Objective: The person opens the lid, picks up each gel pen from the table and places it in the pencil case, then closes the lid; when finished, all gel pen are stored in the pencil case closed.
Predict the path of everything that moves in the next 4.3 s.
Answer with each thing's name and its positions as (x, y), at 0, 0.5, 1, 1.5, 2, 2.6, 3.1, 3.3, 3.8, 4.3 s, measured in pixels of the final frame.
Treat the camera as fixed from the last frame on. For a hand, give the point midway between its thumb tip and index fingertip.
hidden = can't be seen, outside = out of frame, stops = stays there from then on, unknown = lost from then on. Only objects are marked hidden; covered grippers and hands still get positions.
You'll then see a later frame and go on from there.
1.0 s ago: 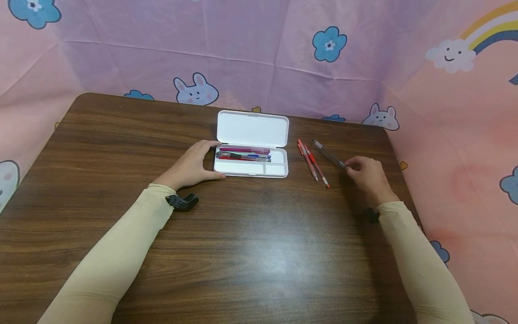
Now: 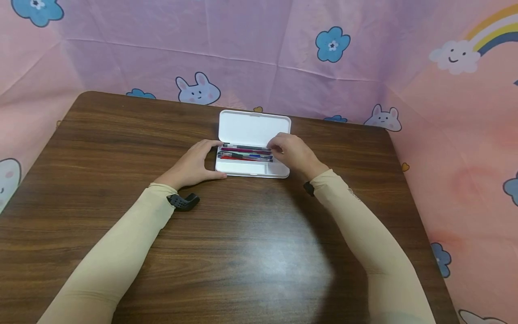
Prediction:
red gel pen: (319, 168) (319, 168) (319, 168) (317, 166) (321, 165) (328, 159) (303, 143) (282, 141) (249, 148) (248, 150)
right hand: (262, 150) (262, 152) (305, 154) (318, 177) (324, 178) (339, 168) (317, 153) (297, 150) (266, 150) (262, 154)

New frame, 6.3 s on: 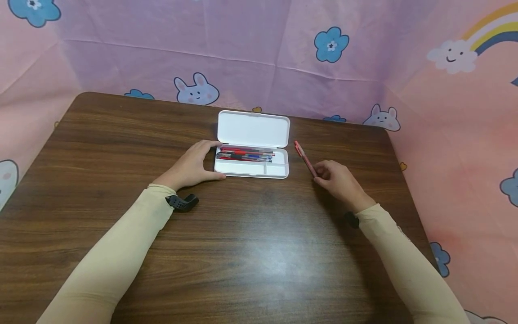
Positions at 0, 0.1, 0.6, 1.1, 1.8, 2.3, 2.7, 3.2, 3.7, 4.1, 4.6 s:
pink gel pen: (306, 159) (306, 159) (305, 159) (305, 162) (315, 160) (287, 150) (252, 152) (245, 158) stops
right hand: (306, 174) (306, 174) (305, 173) (311, 174) (325, 166) (300, 157) (268, 156) (259, 158) (260, 156) (260, 158) (280, 150)

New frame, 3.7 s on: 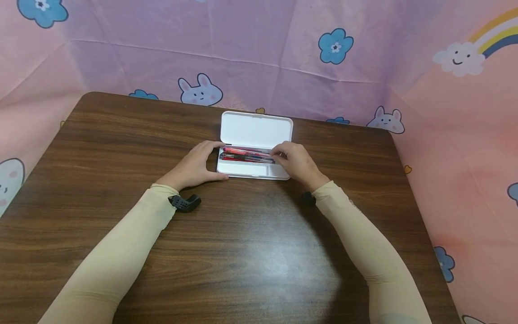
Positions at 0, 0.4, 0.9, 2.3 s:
white pencil case: (255, 147) (255, 148) (255, 147) (256, 163)
left hand: (219, 160) (218, 160) (215, 149) (222, 154)
right hand: (263, 157) (263, 159) (283, 151) (280, 160)

